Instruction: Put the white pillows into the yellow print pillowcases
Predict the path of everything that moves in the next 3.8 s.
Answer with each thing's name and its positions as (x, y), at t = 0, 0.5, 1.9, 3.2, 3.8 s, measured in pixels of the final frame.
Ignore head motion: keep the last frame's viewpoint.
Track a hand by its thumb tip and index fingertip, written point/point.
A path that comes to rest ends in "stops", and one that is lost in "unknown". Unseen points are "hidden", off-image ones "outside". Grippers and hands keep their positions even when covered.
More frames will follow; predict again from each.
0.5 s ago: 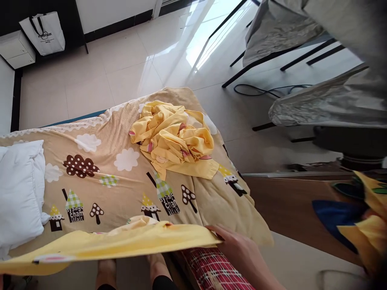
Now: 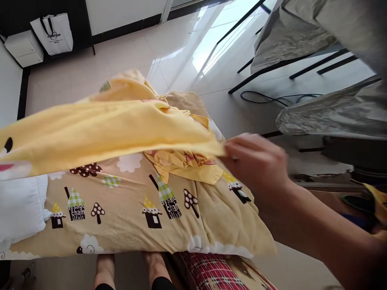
yellow rabbit-print pillowcase: (109, 129) (109, 187) (109, 194) (110, 203) (116, 206)
right hand: (223, 143)/(222, 153) (181, 207)/(177, 210) (127, 206)/(128, 194) (137, 207)/(134, 207) (170, 216)/(173, 220)

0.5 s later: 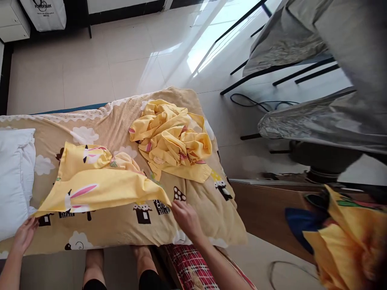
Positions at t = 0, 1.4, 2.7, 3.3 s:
yellow rabbit-print pillowcase: (102, 184) (102, 191) (102, 200) (108, 203)
left hand: (36, 217)/(34, 216) (92, 192)/(94, 186) (109, 201)/(107, 193) (96, 215)/(97, 212)
right hand: (174, 205)/(169, 208) (119, 203)/(121, 191) (129, 203)/(126, 203) (161, 213)/(164, 216)

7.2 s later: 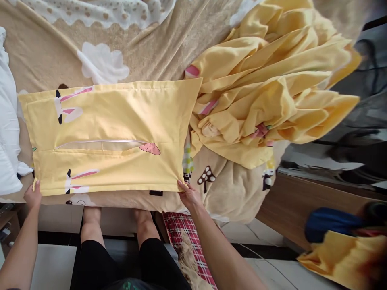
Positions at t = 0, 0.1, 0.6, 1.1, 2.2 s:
yellow rabbit-print pillowcase: (109, 139) (110, 137) (112, 130) (117, 135) (117, 135)
right hand: (175, 177)/(181, 179) (178, 177)/(184, 179) (131, 172)/(133, 161) (104, 139)/(101, 126) (164, 100)/(173, 85)

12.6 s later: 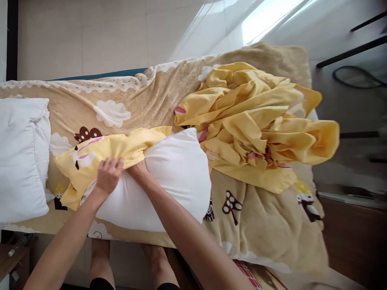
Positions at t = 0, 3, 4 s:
yellow rabbit-print pillowcase: (106, 157) (100, 161) (146, 142)
white pillow: (160, 184) (159, 180) (197, 205)
left hand: (117, 166)/(122, 160) (98, 200)/(99, 203) (201, 280)/(197, 250)
right hand: (124, 155)/(120, 151) (129, 200)/(129, 194) (169, 206)/(158, 178)

